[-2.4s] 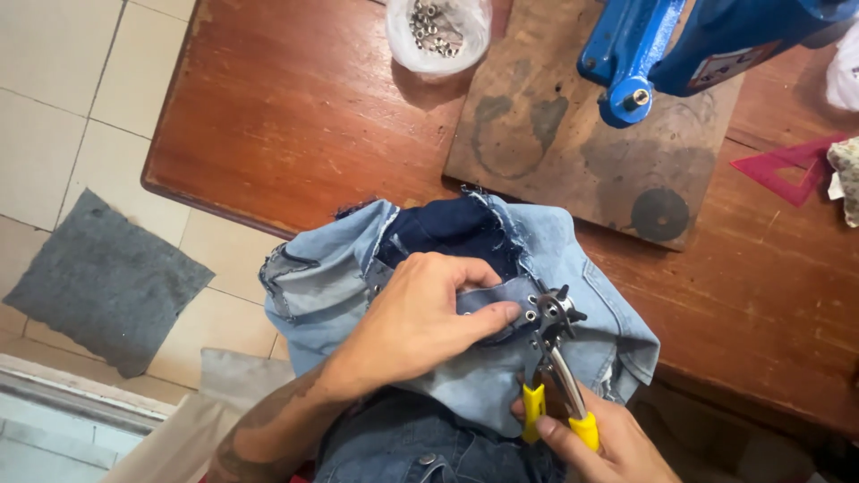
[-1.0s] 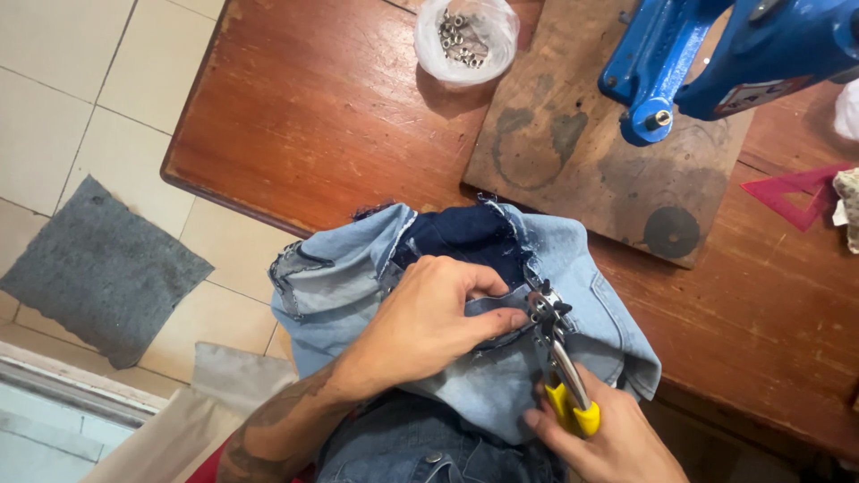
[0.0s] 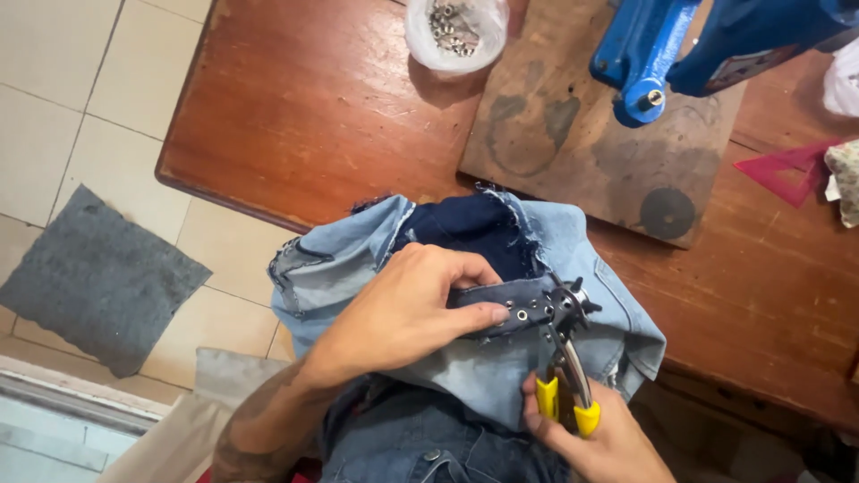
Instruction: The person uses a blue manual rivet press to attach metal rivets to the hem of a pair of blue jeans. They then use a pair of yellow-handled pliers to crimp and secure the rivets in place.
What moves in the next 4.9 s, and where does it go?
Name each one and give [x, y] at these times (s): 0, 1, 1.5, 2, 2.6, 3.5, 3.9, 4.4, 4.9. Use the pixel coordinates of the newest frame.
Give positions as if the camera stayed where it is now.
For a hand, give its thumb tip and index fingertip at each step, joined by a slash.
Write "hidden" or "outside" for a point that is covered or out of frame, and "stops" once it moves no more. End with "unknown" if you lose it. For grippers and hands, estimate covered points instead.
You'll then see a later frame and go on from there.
yellow-handled punch pliers: [565, 357] [550, 355] [545, 352] [547, 352] [553, 362] [524, 379] [515, 370] stops
left hand: [505, 314]/[499, 311] [506, 309]/[494, 318] [505, 309]/[490, 318] [507, 313]/[496, 324] [498, 316]/[489, 311] [479, 338]/[464, 326] [473, 324]/[463, 320] stops
right hand: [526, 416]/[522, 398] [516, 412]/[515, 396] [518, 412]/[516, 389] [507, 404]/[520, 391] [510, 416]/[510, 388] [494, 439]/[483, 412] [488, 427]/[478, 405] [484, 420]/[476, 408] [482, 412]/[482, 399]

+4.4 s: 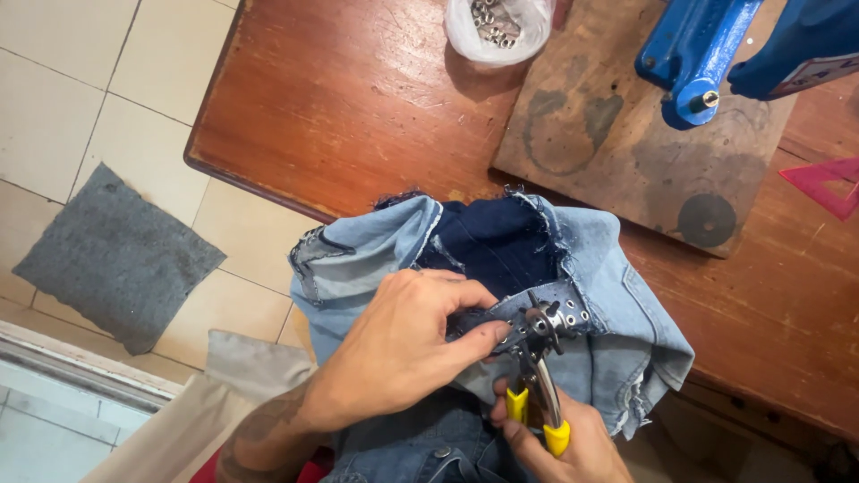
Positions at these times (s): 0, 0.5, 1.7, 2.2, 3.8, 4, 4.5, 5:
yellow-handled punch pliers: [537, 374] [537, 369] [551, 388] [685, 398] hidden [588, 428] [601, 393] [603, 368]
blue denim jeans with eyelets: [493, 307] [495, 306] [511, 312] [513, 314] [543, 311] [542, 310] [533, 300] [525, 296]
left hand: [504, 327]/[498, 320] [506, 328]/[500, 322] [528, 355]/[511, 315] [531, 348]/[506, 319] [593, 316]/[565, 293] [585, 308]/[562, 299] [589, 329]/[571, 282] [593, 319]/[571, 286]
right hand: [505, 424]/[497, 412] [503, 416]/[502, 402] [507, 447]/[497, 402] [615, 439]/[612, 386] unknown

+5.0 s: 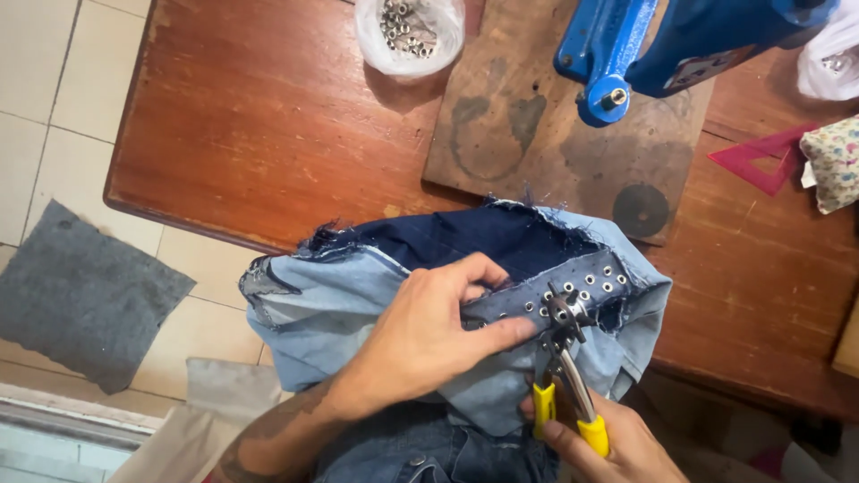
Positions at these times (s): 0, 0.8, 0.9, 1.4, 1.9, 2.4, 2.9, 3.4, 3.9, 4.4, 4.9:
blue denim jeans with eyelets: [463, 311] [457, 310] [458, 309] [457, 310] [455, 311] [454, 312] [450, 319] stops
left hand: [529, 328]/[509, 296] [511, 309]/[506, 319] [511, 310]/[504, 321] [509, 309]/[505, 321] [509, 312]/[509, 318] [508, 342]/[495, 330] [501, 339]/[491, 331] [492, 336]/[479, 337] [491, 334]/[478, 334] [491, 336]/[486, 329] [483, 347]/[479, 310]
right hand: [542, 427]/[524, 408] [537, 404]/[526, 405] [537, 403]/[527, 406] [536, 401]/[527, 399] [531, 407]/[532, 387] [523, 390]/[536, 399] [516, 431]/[515, 386] [517, 419]/[510, 390] [519, 409]/[513, 399] [518, 412]/[523, 398] [515, 392]/[532, 400]

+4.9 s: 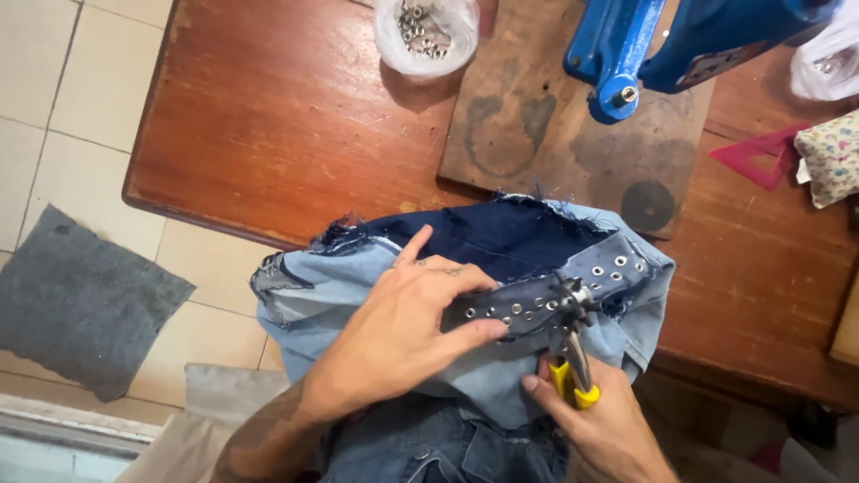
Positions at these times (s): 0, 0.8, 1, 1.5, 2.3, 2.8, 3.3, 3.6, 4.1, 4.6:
yellow-handled punch pliers: [570, 346] [560, 397] [551, 392] [547, 366] [542, 359] [546, 368] [556, 356] [554, 393] [542, 389] [553, 367]
blue denim jeans with eyelets: [468, 305] [467, 311] [467, 310] [460, 312] [456, 312] [460, 312] [466, 311] [460, 313] [451, 315] [446, 315]
left hand: [504, 333]/[497, 298] [518, 347]/[506, 302] [516, 346]/[502, 302] [513, 334]/[491, 306] [497, 314]/[484, 315] [505, 328]/[496, 312] [489, 320]/[486, 312] [488, 330]/[486, 312] [499, 360]/[500, 294] [494, 337]/[500, 274]
right hand: [527, 383]/[543, 391] [524, 468]/[524, 396] [521, 462]/[515, 405] [513, 435]/[507, 395] [513, 414]/[510, 386] [505, 406]/[516, 397] [509, 408]/[512, 389] [516, 452]/[519, 388] [508, 451]/[505, 390] [525, 432]/[516, 397]

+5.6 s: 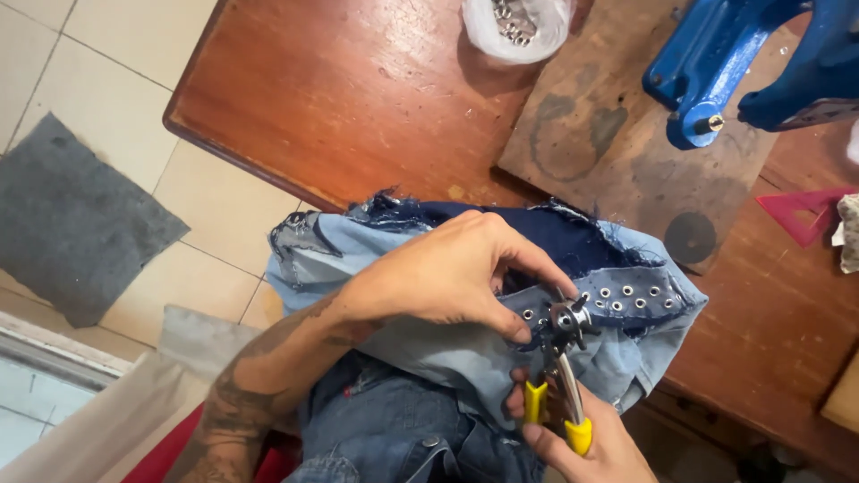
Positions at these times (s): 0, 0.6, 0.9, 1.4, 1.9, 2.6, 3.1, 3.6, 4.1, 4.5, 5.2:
yellow-handled punch pliers: [560, 372] [560, 359] [561, 355] [563, 353] [626, 363] [574, 398] [579, 378] [579, 372] [579, 368] [584, 358] [575, 395]
blue denim jeans with eyelets: [487, 305] [481, 301] [481, 300] [483, 303] [497, 319] [503, 318] [483, 317] [481, 313] [483, 311] [478, 311] [476, 315]
left hand: [518, 341]/[575, 299] [520, 335]/[572, 286] [522, 334]/[570, 284] [539, 348]/[588, 299] [567, 341]/[674, 282] [562, 350]/[633, 290] [542, 344]/[597, 307] [540, 345]/[599, 297] [541, 343]/[602, 302] [508, 323]/[599, 270] [516, 325]/[594, 285]
right hand: [524, 427]/[515, 395] [524, 411]/[516, 385] [523, 400]/[516, 385] [512, 388]/[527, 398] [558, 399]/[566, 401] [535, 450]/[536, 396] [538, 435]/[535, 384] [538, 421]/[533, 392] [528, 401]/[542, 404] [526, 392]/[538, 396] [530, 445]/[540, 393]

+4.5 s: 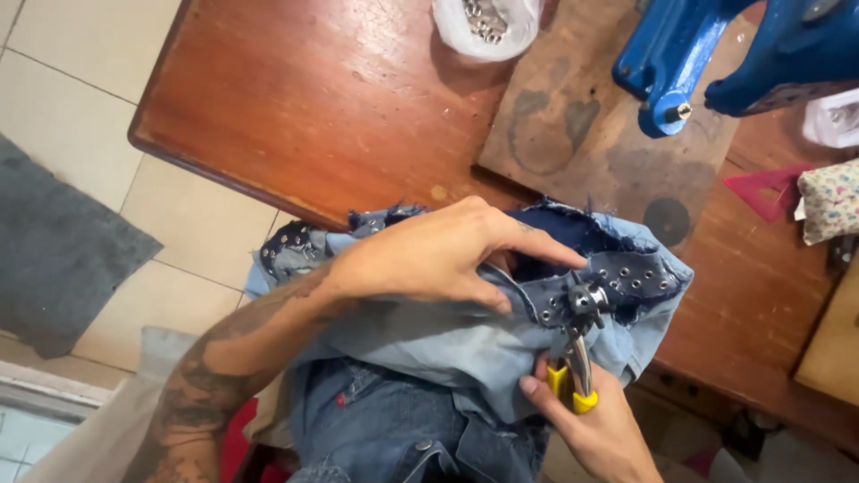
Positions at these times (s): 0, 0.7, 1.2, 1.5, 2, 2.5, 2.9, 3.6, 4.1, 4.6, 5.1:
yellow-handled punch pliers: [577, 346] [571, 383] [583, 371] [576, 367] [573, 343] [551, 352] [548, 359] [555, 357] [545, 360] [568, 395] [758, 302]
blue denim jeans with eyelets: [475, 309] [473, 312] [460, 321] [464, 316] [467, 312] [482, 296] [490, 300] [488, 306] [485, 307] [483, 305] [515, 324]
left hand: [505, 318]/[591, 260] [513, 320]/[587, 275] [509, 331]/[576, 307] [503, 334]/[591, 298] [523, 331]/[597, 296] [534, 303]/[505, 283] [525, 296]/[516, 301] [530, 308]/[515, 308] [533, 316]/[523, 314] [514, 300]/[506, 294] [599, 279]/[561, 257]
right hand: [524, 383]/[536, 387] [531, 436]/[537, 384] [562, 432]/[549, 383] [555, 428]/[543, 383] [550, 400]/[539, 382] [517, 387]/[511, 398] [526, 400]/[501, 387] [529, 400]/[514, 386] [506, 390]/[525, 395] [558, 458]/[524, 407] [722, 329]/[805, 315]

